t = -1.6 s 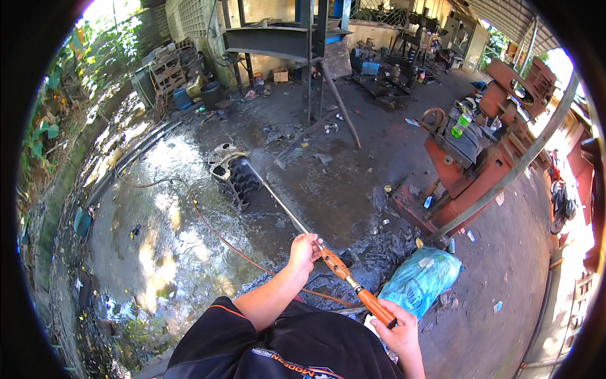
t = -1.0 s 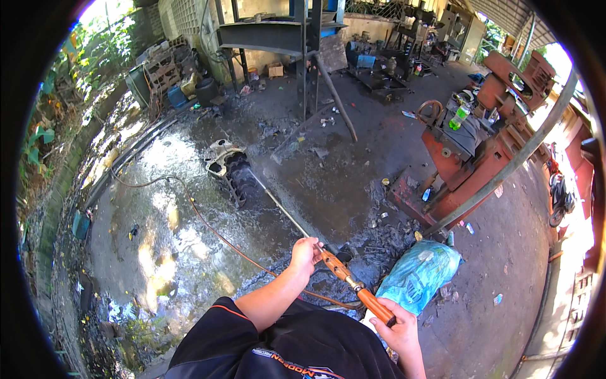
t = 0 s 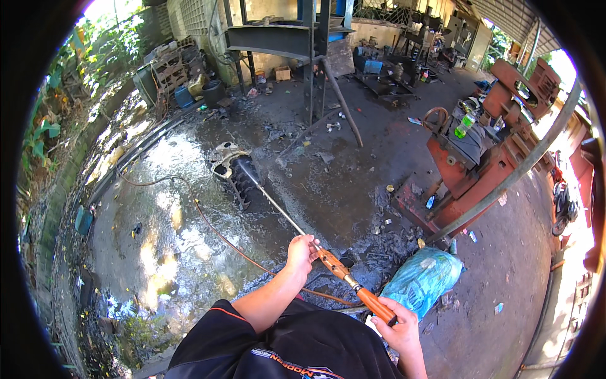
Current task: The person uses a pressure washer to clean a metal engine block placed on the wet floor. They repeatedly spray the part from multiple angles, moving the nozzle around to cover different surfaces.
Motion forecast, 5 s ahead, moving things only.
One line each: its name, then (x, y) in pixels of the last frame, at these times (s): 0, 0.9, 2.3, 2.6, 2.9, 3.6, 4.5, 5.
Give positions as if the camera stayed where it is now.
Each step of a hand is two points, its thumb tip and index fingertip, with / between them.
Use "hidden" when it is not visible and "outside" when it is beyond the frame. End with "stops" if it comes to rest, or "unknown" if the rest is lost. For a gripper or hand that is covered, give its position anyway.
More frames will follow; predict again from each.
pressure washer wand with orange handle: (328, 259) (333, 259) (340, 264) (339, 264) (334, 261) (300, 243) (313, 307) (317, 318)
left hand: (310, 236)/(311, 237) (317, 238)/(316, 241) outside outside outside/(282, 366) (275, 220)/(280, 226) (296, 272)/(298, 270) (299, 282)/(302, 280)
right hand: (374, 320)/(383, 301) (355, 292)/(358, 272) (365, 290)/(365, 279) (364, 289)/(365, 277) (360, 285)/(361, 274) (318, 267)/(321, 257) (321, 342)/(331, 318) (325, 355)/(336, 332)

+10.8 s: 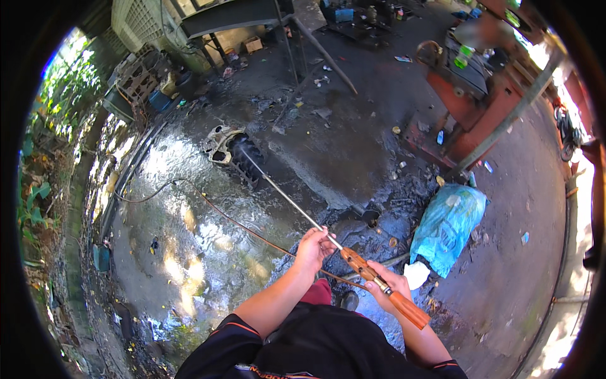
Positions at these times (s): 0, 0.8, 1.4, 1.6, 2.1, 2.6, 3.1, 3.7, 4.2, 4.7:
pressure washer wand with orange handle: (349, 257) (334, 210) (365, 180) (367, 182) (366, 178) (355, 168) (334, 151) (317, 129) (300, 101) (265, 101)
left hand: (323, 229)/(324, 231) (311, 198)/(313, 201) (335, 174)/(337, 177) (337, 177)/(339, 179) (338, 173)/(345, 176) (328, 160)/(331, 162) (301, 143)/(303, 146) (280, 158)/(284, 158) (269, 296)/(270, 301) (291, 321)/(288, 326)
right hand: (368, 284)/(372, 262) (351, 224)/(351, 203) (387, 187)/(383, 169) (391, 186)/(385, 169) (387, 184)/(384, 166) (378, 176)/(375, 158) (363, 163)/(358, 141) (346, 140)/(343, 121) (325, 106)/(321, 91) (284, 100)/(280, 88)

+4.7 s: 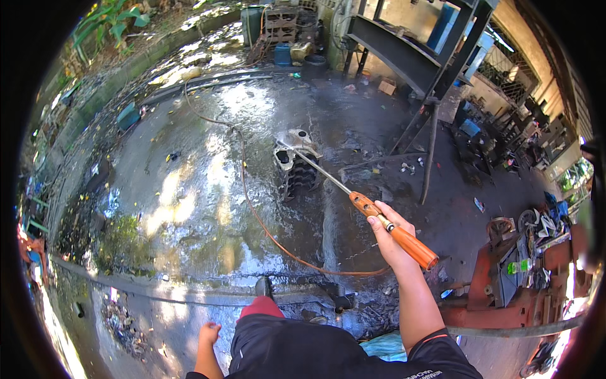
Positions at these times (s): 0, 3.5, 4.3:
pressure washer wand with orange handle: (360, 201) (322, 211) (321, 209)
left hand: (220, 325)/(215, 325) (200, 255)/(199, 256) (198, 267)/(198, 268)
right hand: (373, 218)/(380, 202) (320, 231)/(334, 222) (325, 229)/(338, 218)

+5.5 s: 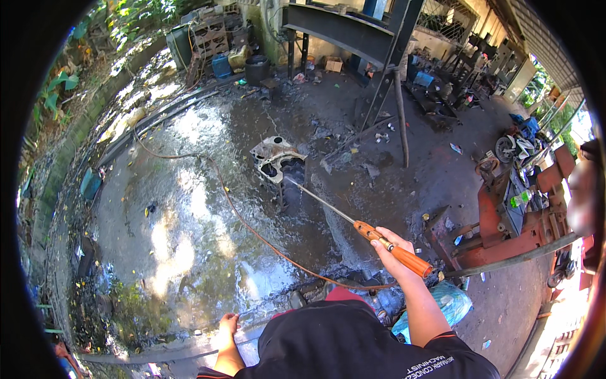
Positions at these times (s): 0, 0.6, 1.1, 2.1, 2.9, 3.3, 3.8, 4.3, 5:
pressure washer wand with orange handle: (363, 228) (358, 220) (336, 210) (298, 203) (304, 198) (304, 198) (304, 196) (296, 199) (295, 181)
left hand: (237, 315)/(235, 315) (241, 316)/(239, 317) (240, 321)/(238, 323) (233, 342)/(233, 343) (230, 343)/(225, 343) (226, 328)/(223, 330) (210, 292)/(206, 292) (215, 346)/(214, 347) (220, 358)/(220, 359)
right hand: (375, 243)/(380, 228) (376, 239)/(380, 221) (350, 224)/(354, 208) (303, 215)/(306, 202) (310, 208)/(314, 195) (309, 211)/(312, 199) (312, 211)/(314, 199) (302, 210)/(305, 198) (303, 186)/(310, 175)

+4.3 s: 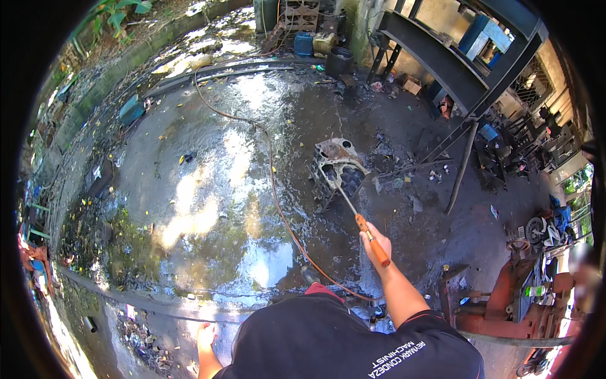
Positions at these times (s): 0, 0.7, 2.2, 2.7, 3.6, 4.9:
pressure washer wand with orange handle: (361, 221) (374, 209) (364, 169) (358, 153) stops
left hand: (212, 325)/(210, 325) (211, 336)/(211, 337) (211, 343)/(211, 343) (213, 348)/(213, 349) stops
right hand: (363, 234)/(369, 223) (382, 218)/(390, 208) (368, 169)/(378, 162) (361, 148)/(366, 145) stops

